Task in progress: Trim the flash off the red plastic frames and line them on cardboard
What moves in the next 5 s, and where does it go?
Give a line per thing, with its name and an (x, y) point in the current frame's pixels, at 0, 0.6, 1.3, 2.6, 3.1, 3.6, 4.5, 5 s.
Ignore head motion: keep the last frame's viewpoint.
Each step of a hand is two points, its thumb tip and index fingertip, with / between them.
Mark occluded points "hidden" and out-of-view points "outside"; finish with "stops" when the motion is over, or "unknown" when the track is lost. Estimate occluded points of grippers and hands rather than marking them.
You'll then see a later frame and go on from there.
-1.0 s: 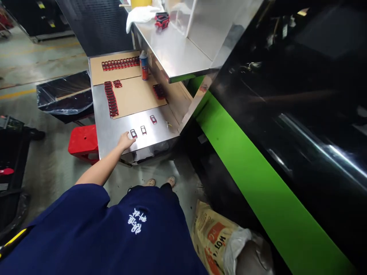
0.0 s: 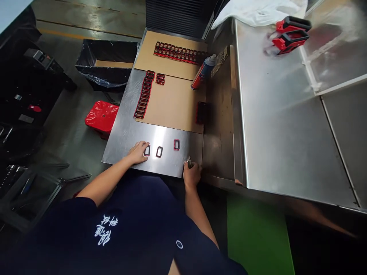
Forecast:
red and black plastic frame: (147, 150) (136, 150) (145, 153) (139, 157) (139, 157) (139, 157) (138, 157) (158, 117)
small metal clippers with yellow grip: (189, 163) (144, 161) (144, 155) (144, 161) (144, 161) (143, 160) (140, 158) (176, 156)
left hand: (147, 158)/(150, 144) (130, 162)/(140, 140) (142, 144)/(147, 153) (136, 167)/(143, 139) (136, 166)/(143, 138) (136, 169)/(141, 138) (136, 165)/(142, 140) (159, 121)/(156, 110)
right hand: (187, 162)/(191, 164) (146, 168)/(145, 160) (146, 156)/(146, 154) (143, 169)/(140, 166) (142, 168)/(140, 165) (142, 167)/(139, 165) (145, 166)/(140, 162) (176, 157)/(176, 159)

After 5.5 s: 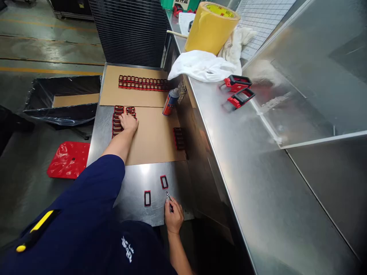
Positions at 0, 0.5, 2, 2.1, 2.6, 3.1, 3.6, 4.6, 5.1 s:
red and black plastic frame: (147, 199) (147, 199) (126, 259) (126, 260) (127, 259) (124, 258) (123, 254) (135, 134) (132, 121)
small metal clippers with yellow grip: (169, 199) (169, 197) outside outside outside outside outside (160, 204) (161, 201)
left hand: (138, 120)/(133, 116) (151, 184)/(150, 168) outside/(131, 243) outside/(130, 243) outside/(128, 244) outside/(126, 242) outside/(125, 237) (140, 136)/(131, 132) (138, 121)/(130, 117)
right hand: (169, 201)/(167, 201) (168, 200)/(167, 200) outside outside outside outside outside (160, 207)/(160, 209) (163, 204)/(161, 206)

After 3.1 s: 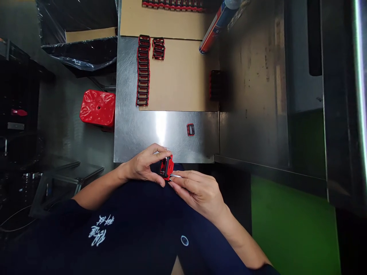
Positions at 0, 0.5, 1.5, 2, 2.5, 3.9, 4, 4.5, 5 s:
red and black plastic frame: (166, 167) (164, 166) (162, 76) (158, 58) (157, 61) stops
red and black plastic frame: (190, 129) (190, 129) (190, 129) (190, 129) (192, 129) (167, 171) (167, 172) (169, 174) (168, 171)
small metal clippers with yellow grip: (176, 176) (173, 176) (187, 146) (187, 144) (187, 145) (178, 171) (180, 171) (181, 179) (180, 178)
left hand: (165, 185)/(174, 152) (164, 186)/(170, 151) (170, 75)/(160, 71) (168, 54)/(159, 48) (195, 135)/(196, 122) (165, 184)/(179, 160) (165, 184)/(177, 158) (167, 185)/(178, 158) (167, 182)/(176, 154)
right hand: (173, 182)/(170, 182) (174, 179)/(176, 184) (188, 147)/(186, 151) (189, 146)/(186, 148) (187, 147)/(184, 149) (182, 174)/(179, 173) (187, 176)/(183, 174) (176, 185)/(173, 185) (175, 183)/(172, 184)

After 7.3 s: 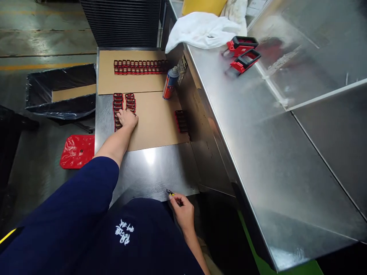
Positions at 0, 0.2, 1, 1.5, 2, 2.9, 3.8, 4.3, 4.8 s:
red and black plastic frame: hidden hidden (183, 131) (173, 163) (152, 203) (138, 231) (139, 226) (139, 218) (138, 134)
red and black plastic frame: hidden hidden (184, 127) (173, 152) stops
small metal clippers with yellow grip: (170, 193) (170, 192) (173, 196) (167, 196) (159, 211) (153, 235) (151, 235) (151, 231) (163, 216)
left hand: (138, 114)/(132, 110) (136, 111)/(130, 106) (186, 135)/(184, 130) (172, 167)/(172, 167) (155, 212)/(158, 189) (138, 237)/(144, 211) (139, 234)/(146, 208) (138, 233)/(143, 202) (141, 137)/(134, 134)
right hand: (171, 196)/(171, 198) (171, 195)/(170, 198) (174, 199)/(173, 202) (168, 200)/(169, 201) (163, 217)/(165, 217) (149, 243)/(147, 247) (146, 242)/(144, 242) (152, 236)/(153, 243) (165, 222)/(168, 224)

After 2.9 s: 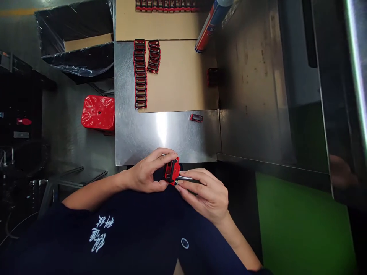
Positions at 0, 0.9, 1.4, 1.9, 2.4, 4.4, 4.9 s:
red and black plastic frame: (172, 171) (172, 168) (169, 164) (162, 91) (158, 72) (154, 71) (154, 71)
small metal clippers with yellow grip: (184, 179) (182, 178) (183, 175) (191, 168) (202, 168) (207, 169) (204, 166)
left hand: (167, 179)/(182, 154) (167, 178)/(182, 153) (166, 177)/(175, 151) (166, 95)/(158, 91) (166, 75)/(156, 68) unknown
right hand: (179, 185)/(179, 186) (177, 183)/(175, 182) (183, 179)/(186, 184) (192, 173)/(196, 174) (206, 173)/(205, 175) (210, 170)/(206, 175) (206, 169)/(203, 173)

